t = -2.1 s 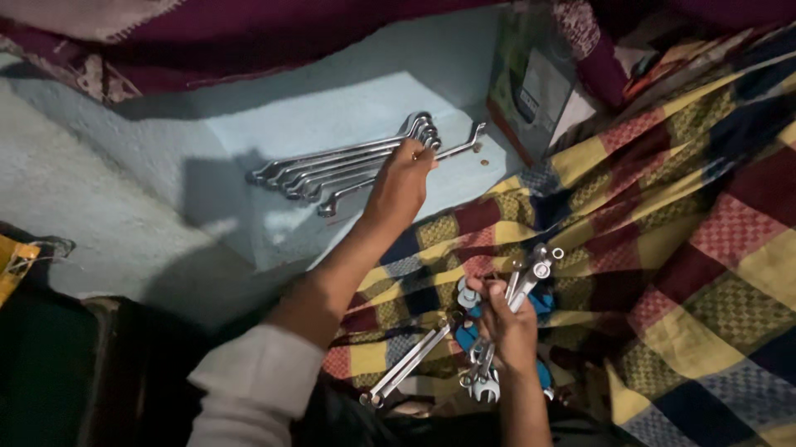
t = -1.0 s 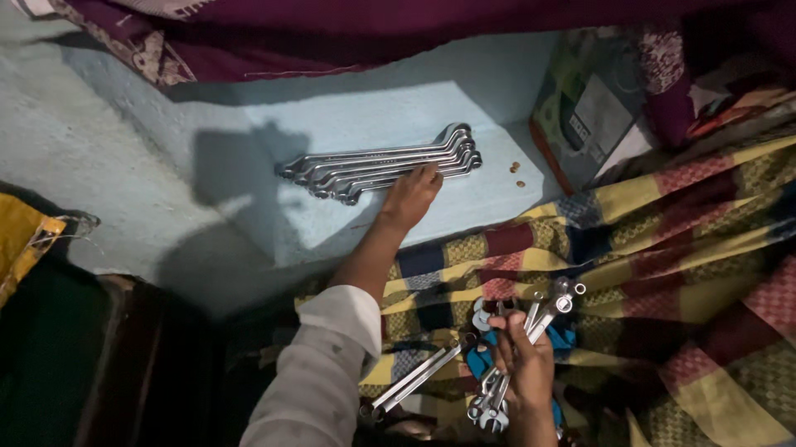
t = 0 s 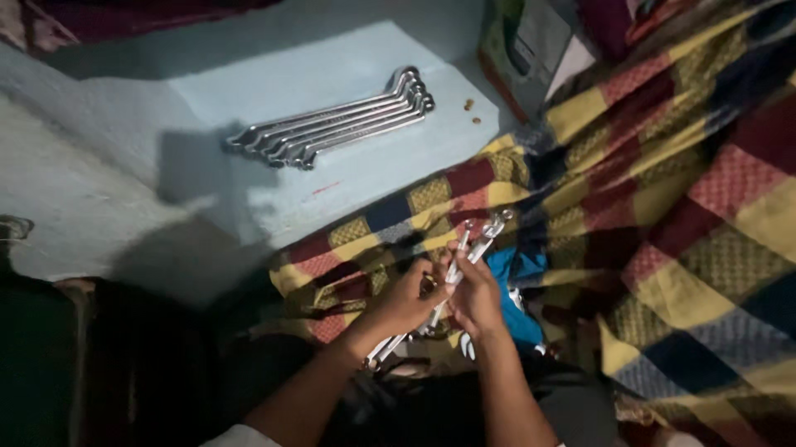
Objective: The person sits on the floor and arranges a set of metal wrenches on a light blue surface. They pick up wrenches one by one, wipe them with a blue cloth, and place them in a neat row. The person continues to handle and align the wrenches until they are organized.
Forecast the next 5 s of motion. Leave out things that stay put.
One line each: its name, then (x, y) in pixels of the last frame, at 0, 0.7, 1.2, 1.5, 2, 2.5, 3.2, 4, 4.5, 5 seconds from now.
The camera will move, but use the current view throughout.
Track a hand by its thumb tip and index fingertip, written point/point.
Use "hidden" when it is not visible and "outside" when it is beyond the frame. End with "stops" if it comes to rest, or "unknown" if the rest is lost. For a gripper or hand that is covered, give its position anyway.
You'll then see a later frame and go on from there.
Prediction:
medium chrome ring wrench: (383, 348) (407, 321) (416, 310) (418, 310) (419, 307) (361, 158) (368, 144) (376, 150) (370, 146) (376, 138)
medium chrome ring wrench: (394, 346) (415, 323) (423, 314) (424, 312) (427, 312) (370, 163) (372, 144) (378, 161) (367, 152) (367, 151)
bunch of small ring wrenches: (463, 267) (471, 271) (540, 290) (537, 295) (537, 294) (534, 297) (523, 293) (522, 296) stops
left hand: (447, 288)/(435, 279) (453, 300)/(447, 287) (412, 331)/(412, 318) (414, 326)/(411, 317) (437, 319)/(433, 316) (377, 164)/(373, 164) (379, 149)/(377, 144) (383, 158)/(382, 157) (365, 143)/(368, 135) (369, 146)/(372, 136)
right hand: (462, 255)/(450, 248) (452, 268)/(447, 257) (532, 273)/(529, 267) (529, 274)/(528, 268) (525, 275)/(524, 269) (527, 276)/(523, 267) (516, 276)/(512, 266) stops

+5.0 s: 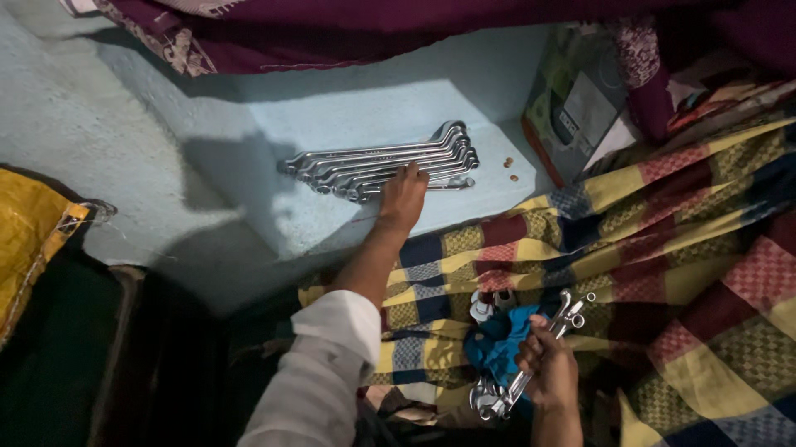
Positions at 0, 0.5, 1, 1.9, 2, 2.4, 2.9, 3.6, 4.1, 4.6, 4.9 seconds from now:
medium chrome ring wrench: (414, 189) (423, 199) (435, 184) (424, 184) (426, 184) (428, 191) stops
bunch of small ring wrenches: (542, 350) (541, 348) (541, 347) (542, 346) (541, 348) (532, 340) (490, 341) (489, 352) (496, 354) (492, 353) (500, 351)
left hand: (418, 185)/(422, 176) (433, 203)/(438, 202) (448, 187)/(449, 171) (427, 190)/(429, 190) (427, 190)/(430, 189) (429, 193)/(431, 178) (487, 328)/(479, 311) (481, 344)/(482, 345) (474, 369)/(478, 363) (483, 357)/(487, 359) (489, 361)/(480, 344)
right hand: (539, 328)/(535, 320) (537, 325)/(534, 321) (536, 326)/(533, 319) (536, 328)/(532, 321) (536, 328)/(531, 321) (530, 322)/(522, 311) (493, 324)/(484, 307) (506, 321)/(488, 303) (520, 323)/(509, 308) (514, 320)/(505, 305) (523, 319)/(516, 310)

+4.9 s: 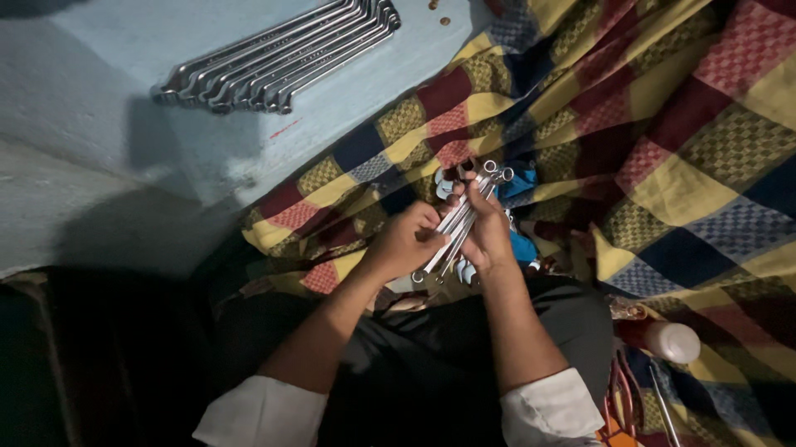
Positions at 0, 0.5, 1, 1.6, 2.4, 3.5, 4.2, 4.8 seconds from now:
small chrome ring wrench: hidden (448, 188) (341, 73) (356, 60) (345, 59) (338, 58) (342, 67) (342, 67)
left hand: (448, 238)/(436, 223) (439, 225)/(428, 221) (337, 93)/(331, 96) (341, 81)/(338, 73) (350, 79)/(345, 64) (331, 69)/(335, 67) (399, 126)/(396, 117) (437, 220)/(440, 224)
right hand: (475, 183)/(466, 174) (485, 180)/(463, 174) (493, 178)/(477, 165) (489, 176)/(472, 167) (487, 177)/(468, 168) (480, 177)/(462, 170) (465, 184)/(453, 171) (468, 186)/(453, 167)

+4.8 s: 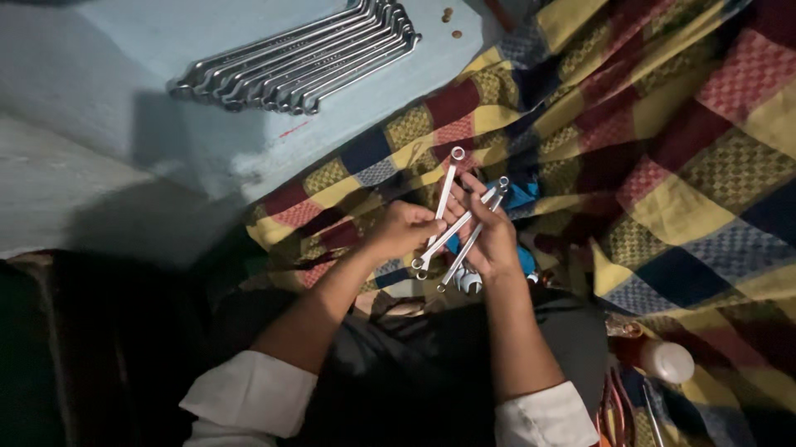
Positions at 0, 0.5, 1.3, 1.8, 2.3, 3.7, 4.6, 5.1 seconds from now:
bunch of small ring wrenches: (468, 232) (479, 229) (475, 232) (468, 225) (457, 208) hidden hidden hidden
small chrome ring wrench: (442, 209) (424, 124) (371, 67) (374, 65) (365, 74) stops
short thin chrome ring wrench: hidden hidden hidden (458, 215) (447, 196) (373, 73) stops
smallest chrome ring wrench: hidden hidden hidden (472, 231) (464, 215) (475, 198) (463, 201) (465, 161)
left hand: (443, 226)/(444, 229) (411, 149)/(411, 137) (358, 81)/(364, 85) (380, 85)/(372, 68) (427, 198)/(444, 208) (360, 87)/(352, 89) (422, 166)/(424, 164) (443, 192)/(446, 193)
right hand: (475, 194)/(461, 174) (493, 193)/(480, 174) (488, 189)/(476, 171) (485, 183)/(474, 159) (467, 160)/(450, 128) (486, 138)/(465, 133) (487, 145)/(454, 137) (469, 151)/(440, 148)

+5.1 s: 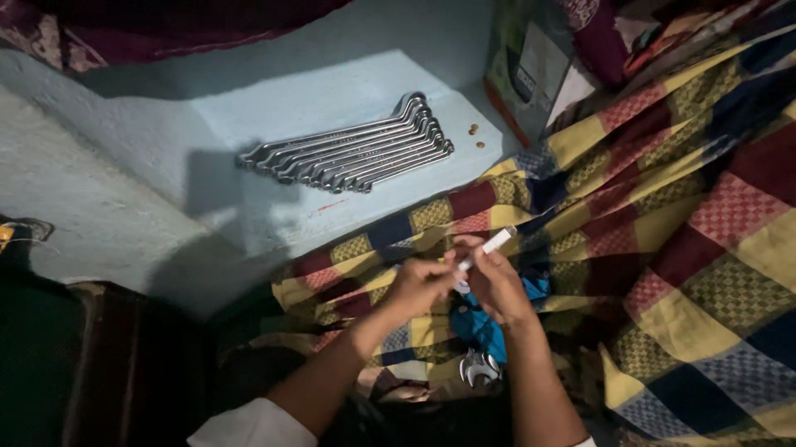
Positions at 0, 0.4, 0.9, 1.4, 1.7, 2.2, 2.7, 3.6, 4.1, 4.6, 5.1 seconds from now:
smallest chrome ring wrench: (479, 253) (419, 180) stops
blue cloth: (485, 323) (485, 323) (485, 323) (485, 323) (485, 323) (485, 323) (485, 323) (485, 323) (485, 323) (485, 323) (488, 342)
left hand: (457, 278)/(460, 279) (418, 187)/(417, 187) (408, 180)/(404, 182) (337, 171)/(335, 170) (346, 209)/(338, 195) (364, 208)/(354, 194) (390, 201)/(354, 152) (389, 196)/(362, 153) (400, 231)/(399, 203) (492, 327)/(485, 296) (482, 300)/(478, 289)
right hand: (483, 246)/(458, 241) (482, 253)/(469, 240) (482, 253)/(469, 240) (479, 253)/(469, 241) (472, 220)/(467, 217) (448, 163)/(450, 139) (402, 198)/(399, 162) (399, 187)/(390, 164) (484, 255)/(480, 250) (511, 349)/(526, 321) (499, 367)/(506, 343)

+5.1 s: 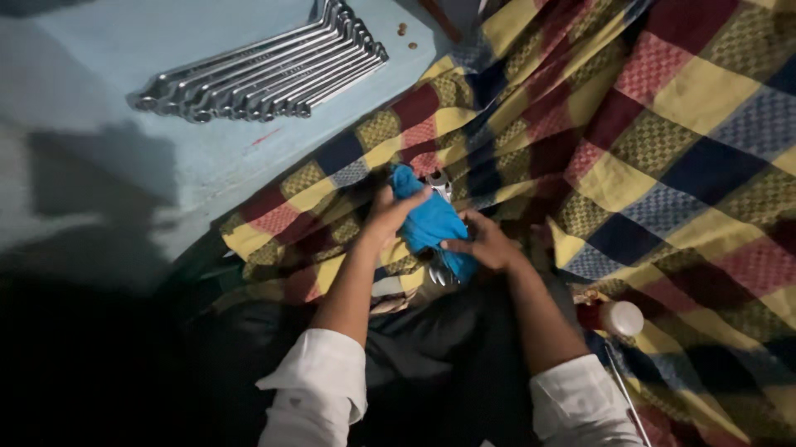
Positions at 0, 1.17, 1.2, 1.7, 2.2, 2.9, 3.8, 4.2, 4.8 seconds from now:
blue cloth: (432, 223) (519, 201) (520, 200) (529, 201) (415, 211) (378, 200) (369, 251) (384, 235) (404, 234)
large open-ended wrench: hidden (431, 208) (430, 209) (419, 193) (414, 214) (384, 213) (337, 203) (339, 170) (303, 172)
left hand: (420, 192)/(415, 185) (437, 207)/(427, 215) (439, 207)/(426, 216) (430, 187)/(425, 194) (410, 212)/(416, 229) (381, 215)/(385, 207) (297, 159)/(313, 148) (334, 171)/(357, 176) (300, 159)/(309, 157)
right hand: (447, 247)/(450, 226) (518, 187)/(510, 174) (519, 187)/(511, 174) (537, 184)/(526, 169) (443, 191)/(426, 189) (402, 201)/(396, 194) (374, 256)/(364, 246) (384, 243)/(378, 233) (419, 235)/(414, 233)

